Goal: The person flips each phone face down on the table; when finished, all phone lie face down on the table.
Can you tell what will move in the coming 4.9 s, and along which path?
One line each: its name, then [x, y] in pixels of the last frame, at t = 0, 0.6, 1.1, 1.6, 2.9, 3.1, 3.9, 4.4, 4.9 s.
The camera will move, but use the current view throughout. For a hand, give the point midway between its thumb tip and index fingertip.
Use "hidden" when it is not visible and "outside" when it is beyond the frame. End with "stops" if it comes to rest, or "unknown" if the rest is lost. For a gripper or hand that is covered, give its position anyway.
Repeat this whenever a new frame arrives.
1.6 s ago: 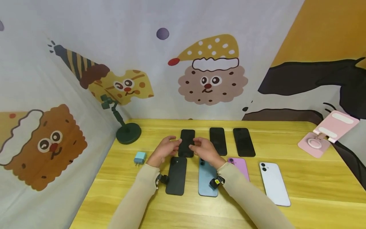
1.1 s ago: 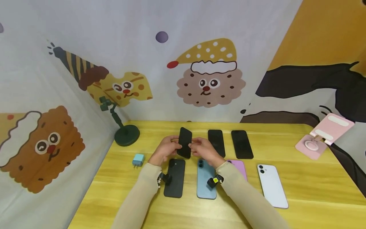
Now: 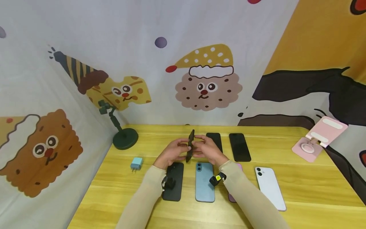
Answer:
left hand: [192, 144] [188, 144] [187, 141] [188, 141] [185, 143] [185, 143] [188, 141] [197, 138] [208, 140]
right hand: [194, 139] [196, 142] [198, 140] [200, 140] [197, 146] [198, 146] [201, 145] [210, 140] [219, 139]

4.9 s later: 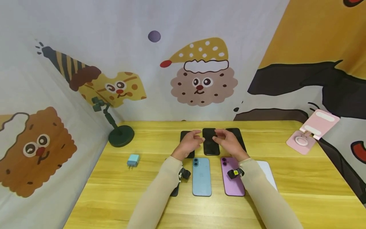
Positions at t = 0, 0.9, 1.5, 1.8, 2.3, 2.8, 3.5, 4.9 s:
left hand: [204, 135] [205, 133] [213, 133] [215, 134] [214, 135] [206, 136] [208, 136] [208, 139]
right hand: [215, 135] [214, 136] [213, 133] [213, 132] [216, 134] [218, 133] [219, 132] [222, 139]

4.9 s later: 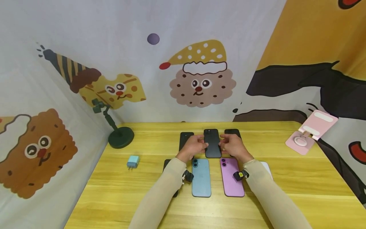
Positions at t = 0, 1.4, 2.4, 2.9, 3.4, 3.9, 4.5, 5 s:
left hand: [208, 140] [220, 137] [233, 142] [233, 139] [231, 138] [236, 139] [242, 141] [236, 140]
right hand: [221, 139] [230, 134] [244, 138] [242, 138] [240, 139] [239, 138] [240, 136] [246, 133]

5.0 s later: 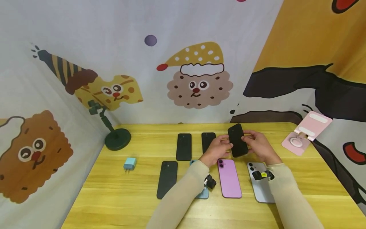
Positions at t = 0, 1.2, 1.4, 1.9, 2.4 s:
right hand: [243, 134] [244, 139] [245, 142] stops

